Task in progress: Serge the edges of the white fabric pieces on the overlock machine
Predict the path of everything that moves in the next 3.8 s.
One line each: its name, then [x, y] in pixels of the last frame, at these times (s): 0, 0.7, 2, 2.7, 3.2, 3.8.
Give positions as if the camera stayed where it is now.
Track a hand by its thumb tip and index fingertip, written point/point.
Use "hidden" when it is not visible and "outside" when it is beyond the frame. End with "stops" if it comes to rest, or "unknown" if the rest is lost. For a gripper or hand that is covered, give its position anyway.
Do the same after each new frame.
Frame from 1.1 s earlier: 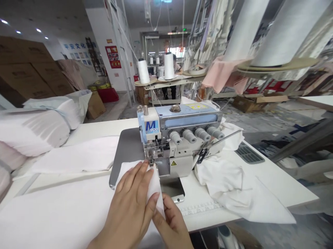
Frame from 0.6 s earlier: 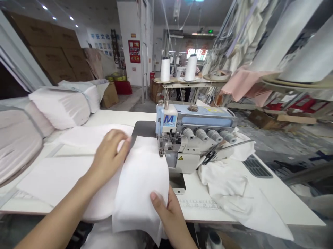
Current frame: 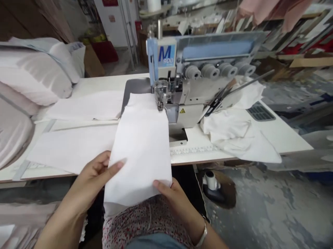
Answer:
white fabric piece with rounded end: [142, 149] [147, 153] [148, 148] [147, 130] [145, 112] [144, 111]
left hand: [123, 160]/[122, 152] [135, 211]/[146, 211] [126, 177]/[134, 168] unknown
right hand: [155, 181]/[151, 175] [162, 196]/[149, 194] [158, 186]/[156, 183] unknown

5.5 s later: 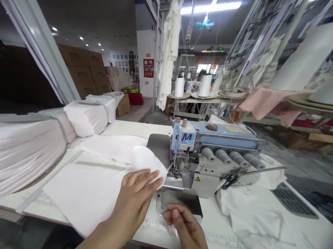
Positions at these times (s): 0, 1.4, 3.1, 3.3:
white fabric piece with rounded end: [147, 166] outside outside outside
left hand: [153, 195]/[166, 183] outside outside [114, 231]/[126, 205]
right hand: [175, 209]/[167, 204] [166, 243]/[156, 248] unknown

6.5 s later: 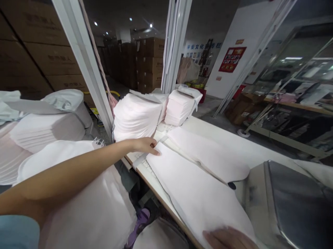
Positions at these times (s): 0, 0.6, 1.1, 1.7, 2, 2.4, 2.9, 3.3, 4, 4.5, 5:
white fabric piece with rounded end: [195, 194] [187, 186] [238, 235] outside outside outside [235, 234] [229, 240] outside outside [238, 239]
left hand: [160, 152]/[154, 150] [155, 165]/[161, 158] [193, 142]/[190, 140] outside outside outside outside outside outside outside outside

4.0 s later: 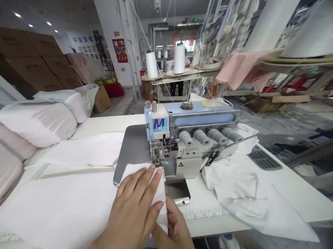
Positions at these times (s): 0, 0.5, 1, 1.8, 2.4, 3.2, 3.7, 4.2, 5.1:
white fabric piece with rounded end: [143, 204] [134, 211] [125, 212] [137, 212] [138, 216] [133, 187] [138, 170] [136, 177] [131, 156]
left hand: [154, 199]/[164, 172] [144, 157]/[146, 158] [120, 234]/[124, 207] outside/[130, 239] outside/[118, 247] [110, 184]/[112, 161] [125, 206]/[155, 184] [146, 236]/[159, 184] [137, 170]/[155, 166]
right hand: [147, 217]/[149, 203] [152, 213]/[147, 192] [148, 234]/[151, 211] outside/[153, 244] outside [128, 229]/[118, 229] [149, 190]/[141, 202] [140, 206]/[145, 194] [157, 198]/[152, 199]

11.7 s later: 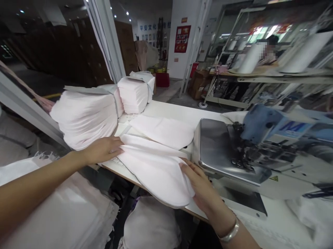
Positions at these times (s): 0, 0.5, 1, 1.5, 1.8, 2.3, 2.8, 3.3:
white fabric piece with rounded end: [156, 169] [193, 221] [220, 212] [238, 219] [237, 218] [227, 211] [227, 203] [211, 192]
left hand: [125, 150]/[126, 149] [199, 178]/[183, 177] [214, 189]/[203, 195] [224, 200]/[207, 211] [218, 196]/[203, 203] [214, 184]/[203, 179] [244, 178]/[224, 173] [233, 150]/[229, 147]
right hand: [178, 161]/[175, 159] [235, 206]/[203, 182] [243, 202]/[232, 208] [261, 212]/[256, 228] [258, 206]/[248, 218] [249, 202]/[241, 218] [231, 209]/[227, 190] [222, 201]/[221, 193]

